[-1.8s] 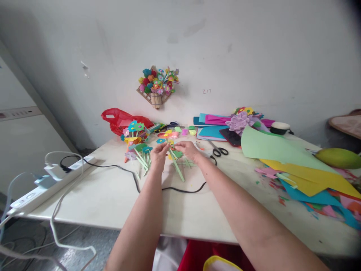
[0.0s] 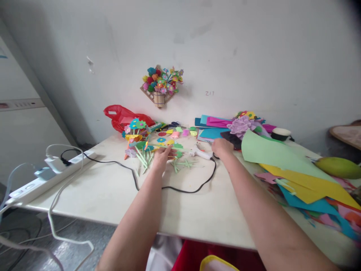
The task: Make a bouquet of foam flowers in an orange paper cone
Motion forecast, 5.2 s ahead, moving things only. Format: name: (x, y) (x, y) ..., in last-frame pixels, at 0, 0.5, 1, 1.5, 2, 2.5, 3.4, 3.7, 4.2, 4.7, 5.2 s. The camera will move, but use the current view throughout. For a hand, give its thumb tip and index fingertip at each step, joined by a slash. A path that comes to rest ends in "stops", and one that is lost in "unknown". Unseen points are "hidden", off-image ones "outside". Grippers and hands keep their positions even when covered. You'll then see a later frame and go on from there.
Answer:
black-handled scissors: (217, 151) (217, 149) (200, 146) (192, 158) (189, 157) (188, 157) (187, 157) (187, 157) (202, 143) (214, 151) (221, 154)
orange foam flower with green stem: (168, 150) (169, 151) (163, 147) (161, 145) (148, 141) (149, 141) (149, 141) (149, 141) (153, 138) (158, 142) (158, 144)
left hand: (173, 144)/(173, 150) (175, 146)/(171, 152) (167, 143)/(165, 147) (163, 142)/(161, 146) (169, 144)/(165, 147) (170, 145)/(167, 148) (165, 144)/(162, 147) (166, 144)/(163, 147) (167, 146)/(163, 149) (162, 155)/(161, 154) (163, 154)/(163, 149)
right hand: (215, 146)/(214, 146) (218, 152)/(218, 150) (197, 149)/(197, 144) (184, 159)/(191, 162) (181, 159)/(186, 161) (180, 159)/(184, 161) (181, 159)/(186, 162) (180, 160)/(183, 161) (197, 144)/(199, 144) (218, 153)/(219, 151) (186, 165)/(189, 161)

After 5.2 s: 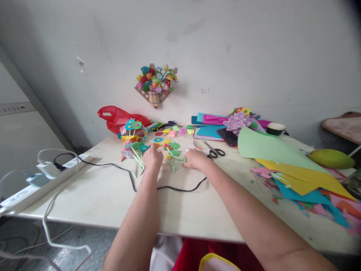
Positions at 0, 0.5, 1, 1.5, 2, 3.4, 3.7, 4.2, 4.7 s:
bunch of light green stem offcuts: (177, 161) (181, 162) (187, 159) (187, 151) (183, 153) (191, 155) (192, 153) (214, 142) (242, 163)
left hand: (160, 154)/(160, 149) (170, 165)/(178, 160) (178, 161)/(182, 160) (177, 158)/(179, 157) (180, 153)/(180, 152) (177, 153)/(173, 152) (186, 152)/(181, 151) (193, 147)/(189, 149) (171, 149)/(170, 149)
right hand: (184, 164)/(186, 160) (194, 164)/(189, 161) (198, 157)/(195, 155) (193, 152)/(188, 149) (183, 149)/(184, 148) (185, 146)/(185, 151) (185, 145)/(187, 148) (208, 134)/(212, 137) (222, 146)/(223, 145)

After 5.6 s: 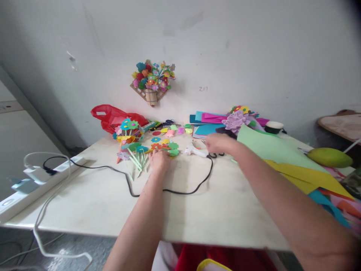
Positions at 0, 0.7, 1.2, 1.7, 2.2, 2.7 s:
white hot glue gun: (196, 151) (193, 151) (188, 142) (170, 123) (137, 127) (120, 136)
left hand: (167, 158)/(170, 155) (170, 154)/(169, 151) (169, 151)/(167, 146) (173, 136)/(173, 147) (143, 140)/(147, 144) (131, 152)/(130, 153)

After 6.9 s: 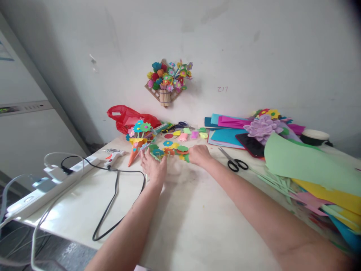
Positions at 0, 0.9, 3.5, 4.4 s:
orange foam flower with green stem: (170, 151) (170, 151) (219, 152) (223, 155)
pile of stemmed foam flowers: (156, 153) (156, 153) (197, 157) (198, 155)
left hand: (164, 155)/(149, 148) (166, 157)/(146, 148) (184, 147)/(183, 150) (144, 149)/(130, 145)
right hand: (189, 156)/(189, 154) (194, 149)/(193, 150) (212, 156)/(210, 152) (196, 166)/(191, 165)

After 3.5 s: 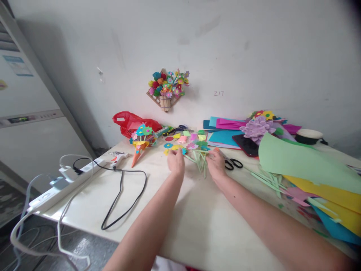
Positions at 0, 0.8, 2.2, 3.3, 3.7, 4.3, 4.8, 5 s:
foam flower bouquet in orange paper cone: (142, 142) (140, 141) (156, 134) (162, 138) (162, 137) (165, 137) stops
left hand: (182, 148)/(181, 151) (146, 150)/(133, 148) (171, 148)/(165, 148) (177, 151)/(172, 153) (175, 150)/(169, 154) (175, 151)/(171, 153) stops
right hand: (208, 156)/(206, 152) (193, 165)/(188, 164) (180, 168)/(174, 163) (187, 164)/(184, 163) (215, 154)/(210, 149) (208, 146)/(203, 143) (208, 143)/(206, 142) (208, 143)/(206, 143)

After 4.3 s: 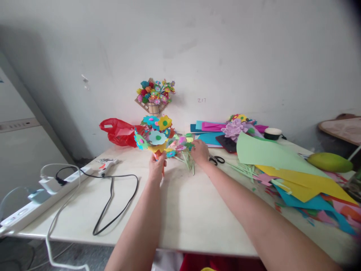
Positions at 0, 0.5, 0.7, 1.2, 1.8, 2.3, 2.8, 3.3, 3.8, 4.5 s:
green foam flower with yellow center and stem: (190, 146) (190, 146) (190, 145) (189, 125) (174, 137) (170, 142) (169, 142) (169, 146) (191, 122) (168, 125)
left hand: (165, 152)/(161, 155) (164, 151)/(164, 155) (163, 151)/(164, 154) (159, 150)/(161, 153) (169, 155)/(166, 153) (172, 156)/(169, 154) (172, 156)/(168, 153) (170, 155)/(163, 153) (166, 152)/(158, 155) (167, 153)/(159, 155)
right hand: (195, 147)/(190, 144) (195, 144)/(193, 144) (195, 144)/(193, 144) (193, 126)/(191, 125) (179, 138)/(177, 136) (175, 143)/(173, 141) (173, 145)/(174, 137) (167, 151)/(169, 153) (181, 128)/(182, 132) (163, 131)/(166, 134)

